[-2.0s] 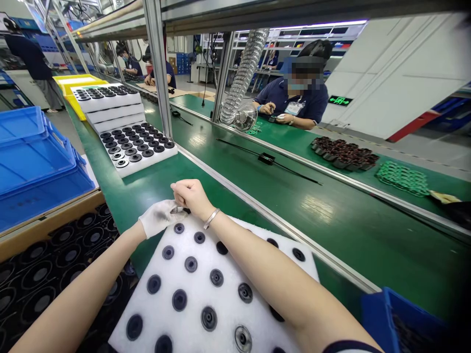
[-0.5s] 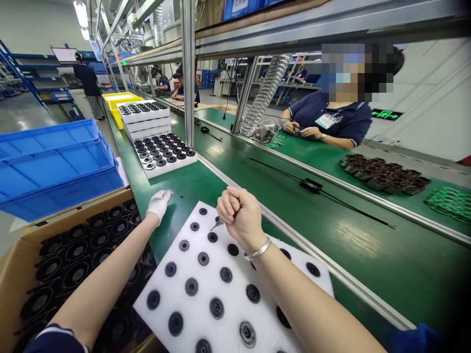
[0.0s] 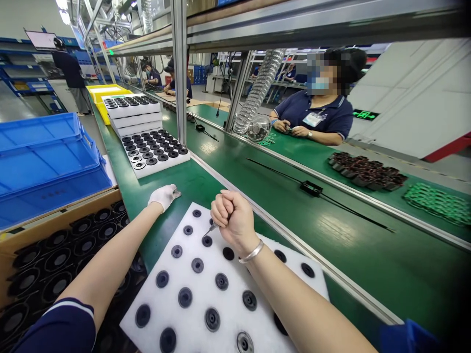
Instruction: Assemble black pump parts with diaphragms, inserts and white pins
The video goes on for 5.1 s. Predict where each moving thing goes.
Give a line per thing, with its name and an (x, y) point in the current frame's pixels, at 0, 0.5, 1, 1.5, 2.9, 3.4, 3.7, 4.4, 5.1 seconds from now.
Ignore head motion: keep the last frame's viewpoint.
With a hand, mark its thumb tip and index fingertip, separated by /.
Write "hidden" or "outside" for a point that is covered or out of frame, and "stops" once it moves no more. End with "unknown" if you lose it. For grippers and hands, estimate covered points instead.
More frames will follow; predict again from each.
slim metal insertion tool: (214, 226) (216, 228) (219, 230) (222, 228) (278, 285) (293, 289) (308, 304) (332, 335) outside
right hand: (222, 192)/(233, 212) (223, 192)/(235, 212) (225, 193)/(236, 213) (227, 193)/(237, 213) (318, 251)/(318, 275) (340, 258)/(343, 286) (351, 263)/(372, 309) (390, 288)/(407, 349) (425, 335)/outside

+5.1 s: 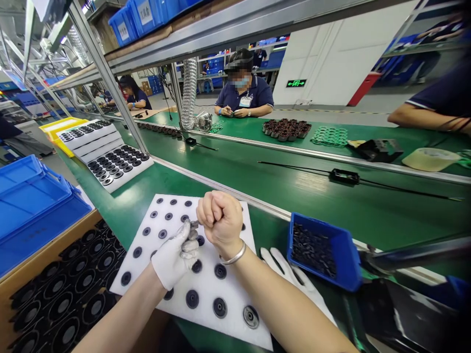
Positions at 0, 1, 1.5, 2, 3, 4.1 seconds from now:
slim metal insertion tool: (198, 223) (195, 221) (188, 215) (164, 207) (149, 214) (152, 213)
left hand: (190, 221)/(190, 229) (178, 228)/(181, 229) (184, 219)/(184, 223) (163, 211)/(158, 207) (161, 220)/(160, 223) (164, 222)/(167, 225)
right hand: (213, 193)/(220, 219) (210, 189)/(219, 206) (200, 184)/(210, 201) (162, 179)/(171, 193) (144, 200)/(161, 210) (149, 192)/(161, 203)

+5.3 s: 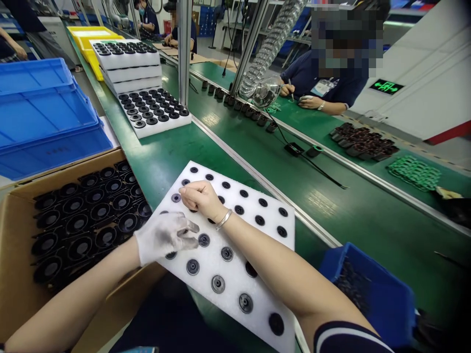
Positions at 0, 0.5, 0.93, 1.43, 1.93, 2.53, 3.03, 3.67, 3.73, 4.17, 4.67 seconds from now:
slim metal insertion tool: hidden (203, 196) (193, 199) (185, 174) (175, 171) (178, 167) (174, 169) (178, 179) (180, 182) (200, 200) (243, 207)
right hand: (179, 186)/(197, 206) (213, 162)/(229, 189) (215, 163)/(232, 198) (185, 147)/(200, 173) (176, 155)/(188, 172) (175, 141)/(190, 162) (189, 135)/(206, 170) (196, 149)/(212, 191) (200, 151)/(216, 193) (223, 159)/(230, 195) (268, 178)/(269, 201)

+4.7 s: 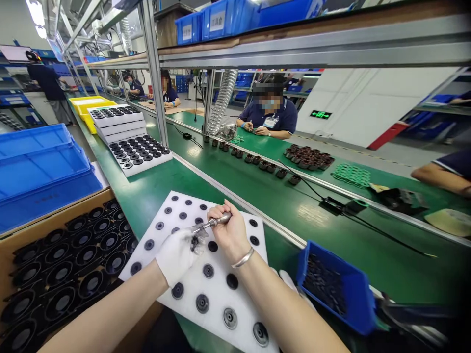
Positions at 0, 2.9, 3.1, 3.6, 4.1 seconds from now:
slim metal insertion tool: (212, 223) (145, 221) (144, 220) (141, 224) (142, 227)
left hand: (197, 232)/(200, 228) (154, 226)/(158, 230) (154, 225)/(158, 228) (158, 226)/(155, 230) (158, 229)/(157, 236)
right hand: (225, 197)/(230, 214) (141, 202)/(153, 216) (143, 201)/(155, 215) (138, 207)/(153, 220) (143, 204)/(158, 219)

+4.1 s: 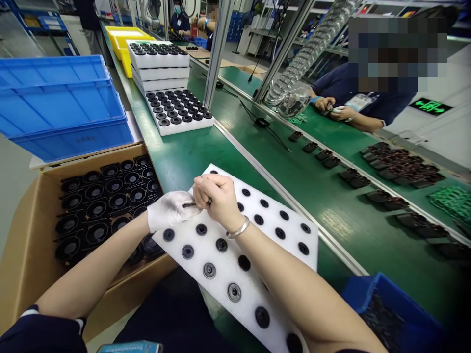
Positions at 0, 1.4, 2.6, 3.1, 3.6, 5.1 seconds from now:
slim metal insertion tool: (191, 204) (238, 221) (196, 230) (188, 231) (192, 226) (212, 226)
left hand: (200, 207)/(197, 213) (214, 219)/(213, 228) (198, 229)/(198, 225) (190, 234)/(191, 226) unknown
right hand: (196, 177)/(211, 200) (268, 187)/(275, 211) (198, 204)/(209, 230) (191, 217)/(206, 238) (200, 201)/(215, 228) (237, 187)/(248, 215)

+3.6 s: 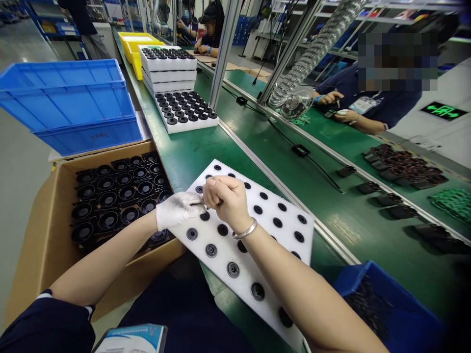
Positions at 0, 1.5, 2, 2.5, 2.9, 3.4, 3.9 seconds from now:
slim metal insertion tool: (199, 203) (217, 201) (192, 197) (180, 198) (168, 195) (185, 188) hidden
white foam tray of black round pump parts: (239, 235) (239, 235) (239, 235) (239, 235) (240, 235) (247, 226) (250, 227)
right hand: (207, 182)/(219, 206) (239, 169)/(247, 193) (190, 171)/(202, 195) (178, 179)/(190, 198) (169, 186)/(186, 201) (188, 170)/(200, 187) (197, 164)/(208, 182)

